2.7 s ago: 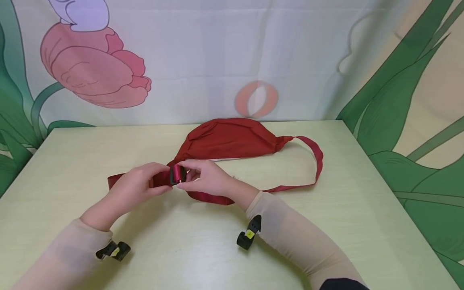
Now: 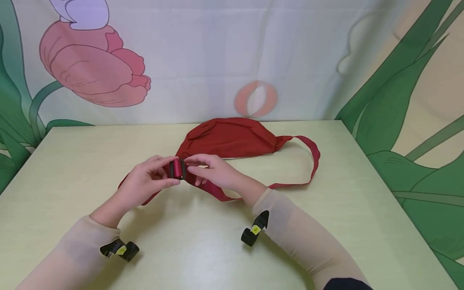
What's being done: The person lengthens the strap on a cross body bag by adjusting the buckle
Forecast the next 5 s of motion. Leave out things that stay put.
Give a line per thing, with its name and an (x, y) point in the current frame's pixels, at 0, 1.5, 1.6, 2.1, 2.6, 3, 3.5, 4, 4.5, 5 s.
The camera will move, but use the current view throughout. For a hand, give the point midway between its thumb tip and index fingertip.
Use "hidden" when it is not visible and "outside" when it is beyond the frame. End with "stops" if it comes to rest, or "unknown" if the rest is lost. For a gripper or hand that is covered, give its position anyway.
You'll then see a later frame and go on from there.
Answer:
left hand: (183, 169) (173, 159) (172, 159) (181, 168) (182, 170) stops
right hand: (190, 165) (187, 167) (187, 167) (182, 169) (186, 177) (185, 176) (189, 181) (187, 173) stops

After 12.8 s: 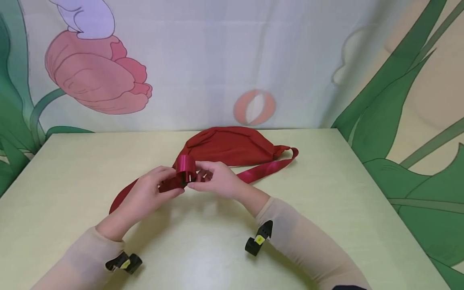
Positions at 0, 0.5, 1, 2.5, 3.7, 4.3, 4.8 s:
left hand: (187, 180) (184, 183) (185, 181) (185, 182) (173, 189) (191, 180) (190, 182)

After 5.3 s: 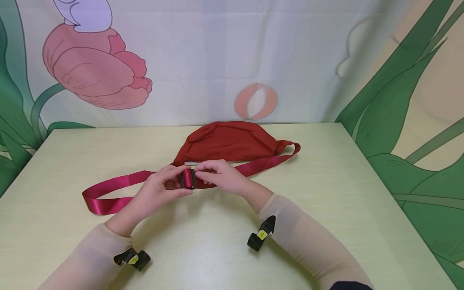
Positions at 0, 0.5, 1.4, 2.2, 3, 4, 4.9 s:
left hand: (194, 178) (192, 174) (196, 176) (201, 177) (200, 175) (206, 174) (210, 175)
right hand: (198, 172) (206, 174) (201, 171) (199, 169) (201, 169) (211, 169) (220, 171)

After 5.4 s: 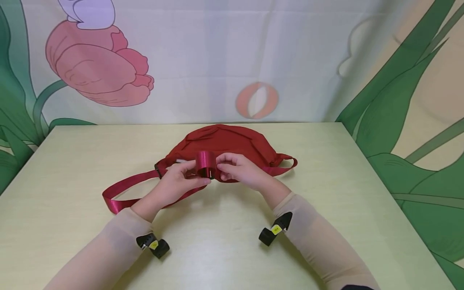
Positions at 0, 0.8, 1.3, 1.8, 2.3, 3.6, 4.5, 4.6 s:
left hand: (213, 170) (215, 170) (217, 170) (217, 171) (219, 172) (222, 171) stops
right hand: (217, 164) (221, 167) (219, 162) (219, 166) (224, 167) (226, 166) stops

